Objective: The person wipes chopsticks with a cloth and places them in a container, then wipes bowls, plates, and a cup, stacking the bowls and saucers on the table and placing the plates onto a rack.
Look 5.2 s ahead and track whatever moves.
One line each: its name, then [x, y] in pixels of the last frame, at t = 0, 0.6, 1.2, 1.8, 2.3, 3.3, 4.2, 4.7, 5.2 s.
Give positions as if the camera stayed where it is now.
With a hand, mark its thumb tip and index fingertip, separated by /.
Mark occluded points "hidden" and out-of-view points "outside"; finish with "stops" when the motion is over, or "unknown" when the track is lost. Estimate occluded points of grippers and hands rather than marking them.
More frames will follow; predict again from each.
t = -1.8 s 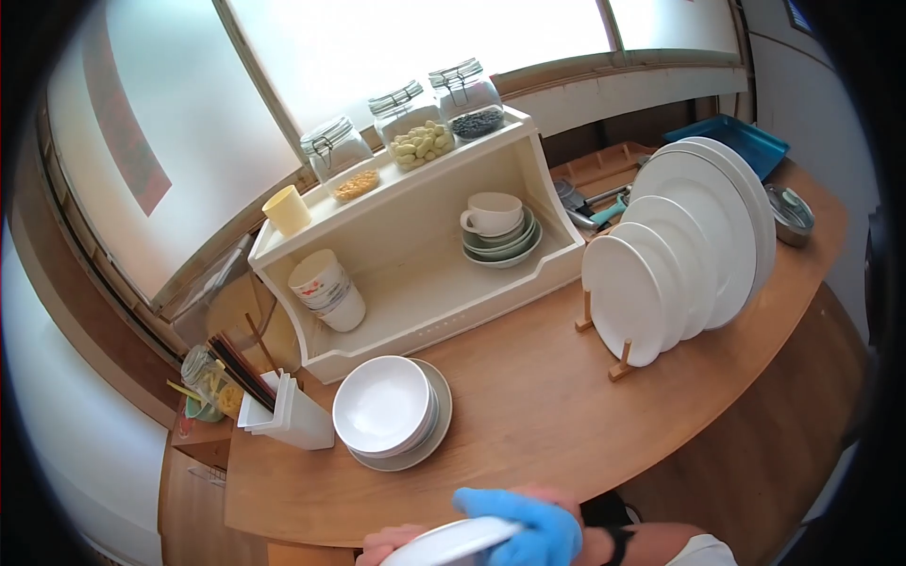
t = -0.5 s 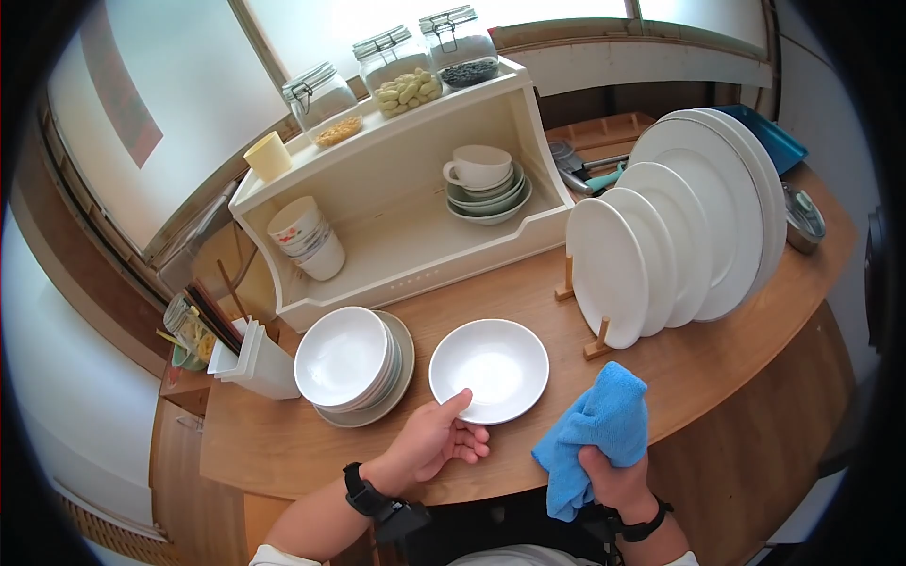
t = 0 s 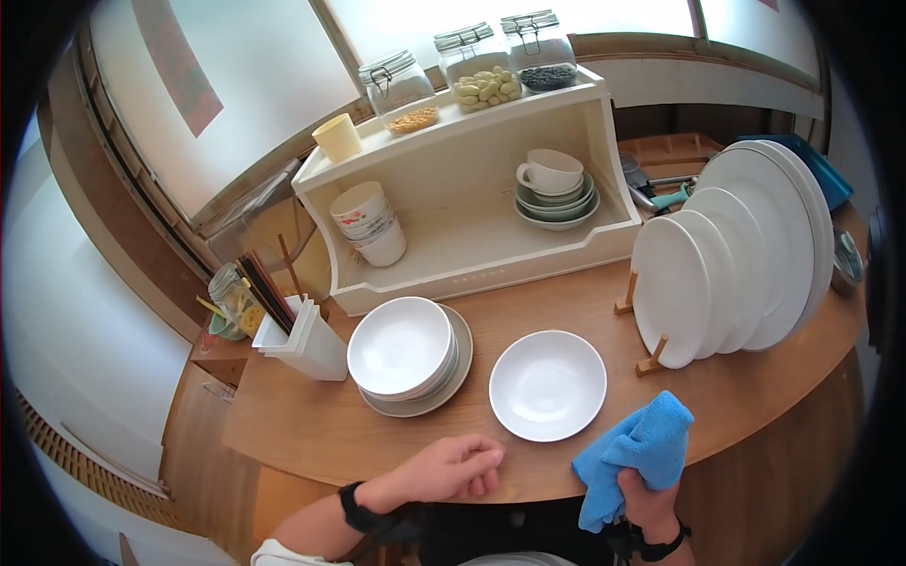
blue cloth: [637, 450] [627, 461] [620, 475] [503, 513] [522, 504] [442, 509] [496, 506] [493, 493] [506, 501]
shallow white bowl: [399, 345] [400, 345] [474, 468] [447, 523] [452, 515] [440, 532] [417, 520] [419, 492] [438, 496]
left hand: [492, 452]/[499, 455] [362, 356]/[351, 350] [403, 473]/[395, 445] [439, 545]/[463, 507] outside/[339, 524] [354, 554]/[332, 530] [354, 544]/[330, 484] [344, 535]/[333, 488] [377, 536]/[371, 484]
right hand: [619, 478]/[637, 438] [602, 495]/[634, 444] [593, 521]/[591, 487] [493, 533]/[506, 493] [411, 538]/[404, 500] [414, 533]/[435, 486] [452, 526]/[447, 485] [410, 533]/[412, 495] [454, 531]/[456, 500]

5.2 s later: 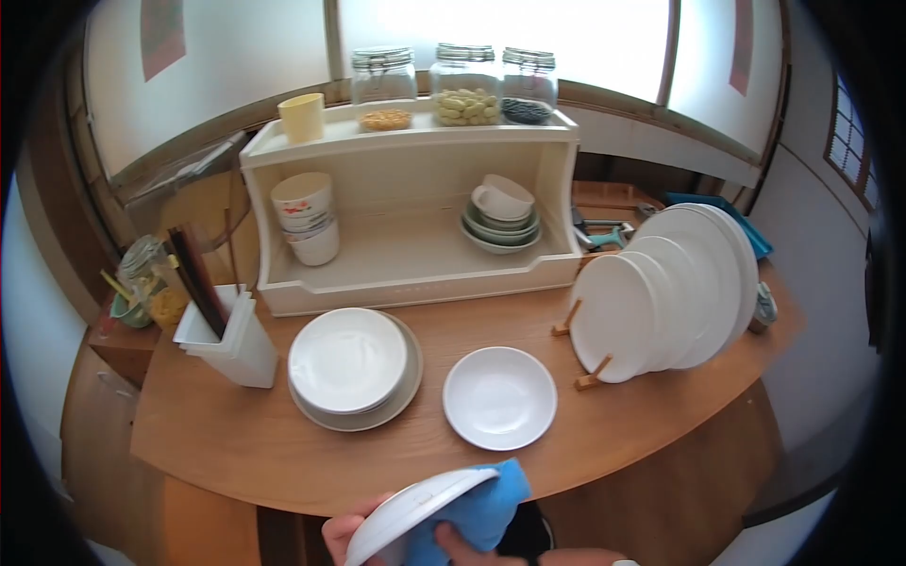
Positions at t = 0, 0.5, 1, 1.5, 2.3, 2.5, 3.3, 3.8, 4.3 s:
blue cloth: [481, 509] [513, 507] [511, 508] [520, 523] [504, 526] [502, 530] [519, 522] [514, 503] [516, 527]
shallow white bowl: [413, 512] [444, 530] [431, 530] [442, 543] [415, 541] [428, 525] [438, 534] [413, 501] [428, 508]
left hand: [380, 565]/[355, 509] outside/[379, 523] outside/[380, 532] outside/[431, 525] outside/[390, 512] outside/[376, 508] outside/[390, 513] [356, 508]/[379, 472] [365, 517]/[385, 471]
right hand: [437, 546]/[426, 515] [446, 548]/[432, 513] [434, 555]/[424, 509] [485, 533]/[496, 484] [441, 543]/[442, 502] [414, 560]/[411, 518] [475, 509]/[479, 475] [489, 513]/[452, 476] [468, 539]/[450, 498]

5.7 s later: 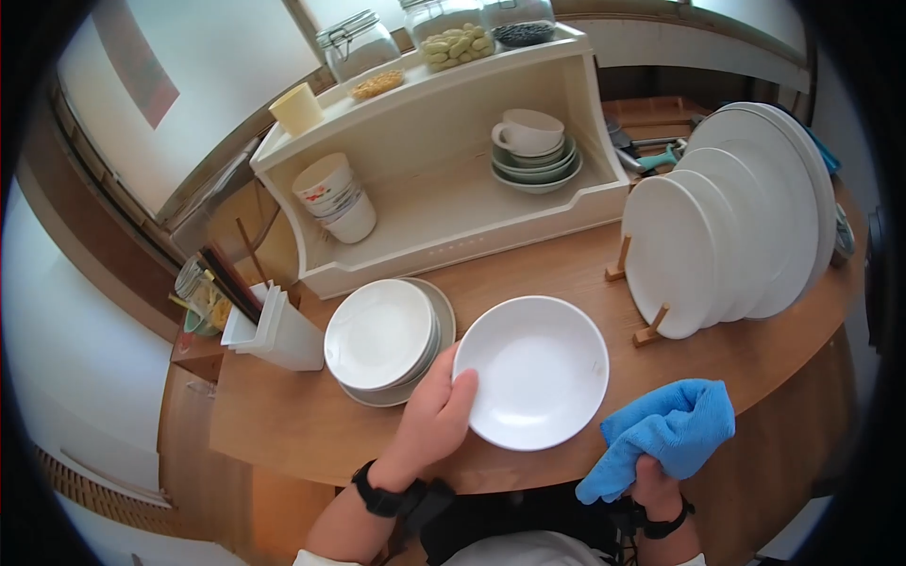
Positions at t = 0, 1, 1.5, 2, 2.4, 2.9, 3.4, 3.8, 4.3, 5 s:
blue cloth: [665, 432] [663, 437] [655, 431] [653, 416] [640, 421] [642, 418] [637, 425] [642, 422] [647, 430] [625, 455]
left hand: [471, 373]/[477, 342] [483, 356]/[482, 345] [426, 410]/[427, 390] [349, 408]/[356, 397] [347, 414]/[356, 404] [347, 416]/[349, 384] [353, 415]/[355, 379] [356, 414]/[355, 376] [358, 415]/[347, 384] [332, 348]/[340, 350]
right hand: [638, 465]/[636, 439] [627, 461]/[632, 434] [629, 456]/[633, 429] [635, 431]/[659, 398] [624, 431]/[653, 393] [631, 426]/[654, 394] [625, 430]/[648, 399] [626, 430]/[648, 399] [628, 448]/[648, 419] [588, 474]/[620, 432]

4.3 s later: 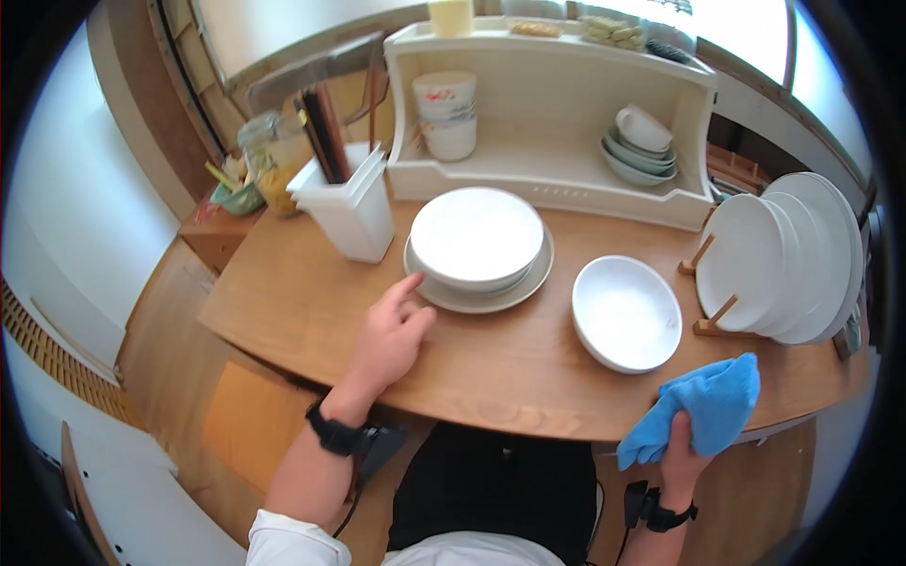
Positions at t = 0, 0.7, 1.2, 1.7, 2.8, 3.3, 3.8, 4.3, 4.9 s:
blue cloth: [701, 405] [694, 414] [703, 437] [589, 510] [613, 503] [651, 521] [652, 522] [615, 512] [645, 509]
small white plate: [476, 233] [469, 235] [484, 303] [491, 495] [507, 492] [514, 510] [537, 522] [517, 519] [596, 523]
left hand: [428, 311]/[419, 278] [422, 233]/[421, 242] [387, 295]/[399, 263] [479, 505]/[517, 466] [433, 524]/[472, 458] [446, 537]/[486, 484] [434, 541]/[477, 474] [434, 553]/[481, 488] outside/[483, 509]
right hand: [683, 418]/[701, 396] [658, 427]/[694, 388] [676, 463]/[671, 437] [550, 541]/[555, 508] [568, 513]/[545, 481] [556, 536]/[528, 512] [574, 532]/[552, 491] [561, 542]/[550, 506] [553, 548]/[535, 497]

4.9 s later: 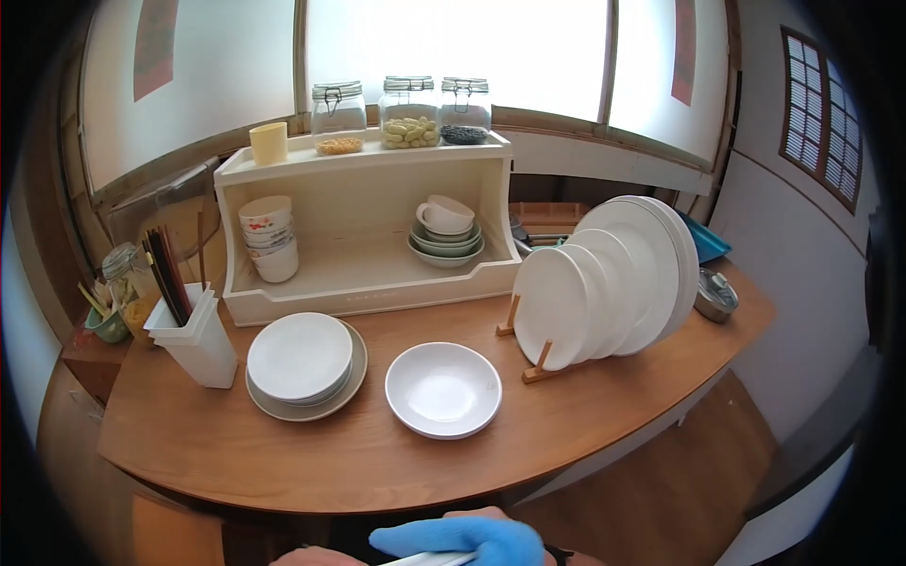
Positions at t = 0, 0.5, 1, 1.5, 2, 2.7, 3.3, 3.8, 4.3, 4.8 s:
blue cloth: [481, 541] [485, 533] [473, 525] [409, 554] [417, 501] [422, 515] [424, 502] [464, 552] [341, 544] [312, 543]
small white plate: [429, 559] [366, 543] [369, 548] [331, 558] [328, 513] [331, 532] [330, 509] [358, 525] [302, 533] [271, 533]
left hand: outside/[333, 562] outside/[316, 531] [315, 564]/[333, 526] outside/[347, 537] [292, 550]/[299, 507] [263, 557]/[271, 516] [298, 545]/[304, 514] [297, 505]/[316, 493] [319, 528]/[351, 517] [285, 547]/[312, 529]
right hand: outside/[376, 549] outside/[391, 517] [423, 545]/[400, 518] outside/[382, 518] [396, 541]/[395, 482] [410, 561]/[399, 501] [407, 542]/[404, 485] [402, 564]/[377, 512] outside outside

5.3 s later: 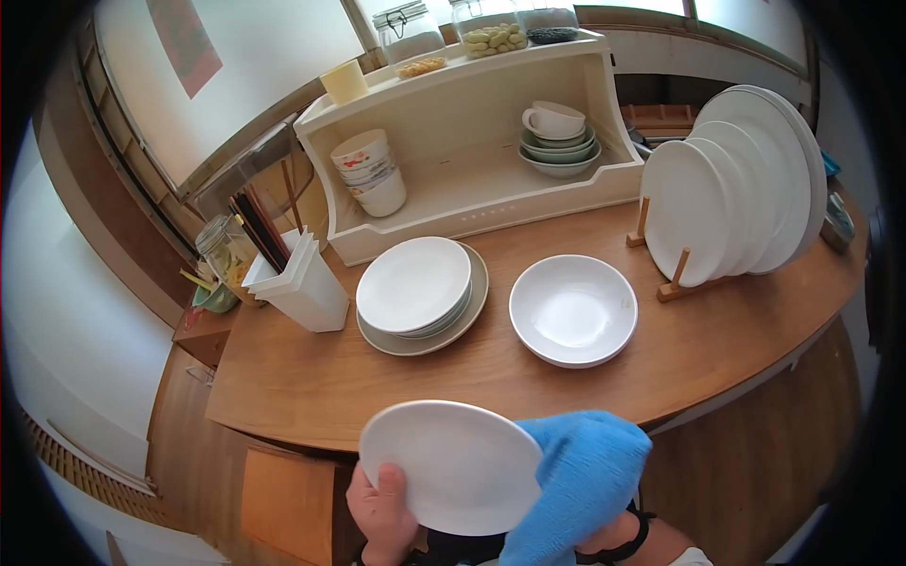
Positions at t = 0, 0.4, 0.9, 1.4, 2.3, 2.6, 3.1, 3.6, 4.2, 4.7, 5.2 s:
blue cloth: [583, 474] [574, 490] [672, 439] [676, 431] [660, 364] [659, 364] [656, 368] [646, 372] [518, 529] [573, 509] [552, 511]
small white plate: [452, 467] [459, 491] [522, 330] [561, 304] [582, 304] stops
small white plate: [413, 284] [413, 284] [413, 284] [413, 284] [413, 284] [413, 284] [410, 285] [384, 299] [438, 519] [465, 519] [453, 510]
left hand: [385, 470]/[385, 444] [404, 506]/[397, 470] [461, 331]/[458, 302] [524, 299]/[520, 285] [545, 303]/[538, 317] [467, 352]/[456, 327] [374, 295]/[375, 305] [333, 308]/[345, 312] [432, 527]/[457, 499] outside/[434, 522] outside/[403, 527]
right hand: [522, 533]/[508, 463] [526, 530]/[543, 470] [628, 459]/[611, 440] [683, 461]/[662, 421] [674, 376]/[678, 325] [684, 375]/[681, 339] [671, 381]/[681, 342] [663, 387]/[680, 346] [517, 545]/[511, 497] [527, 535]/[519, 503] [506, 549]/[492, 513]

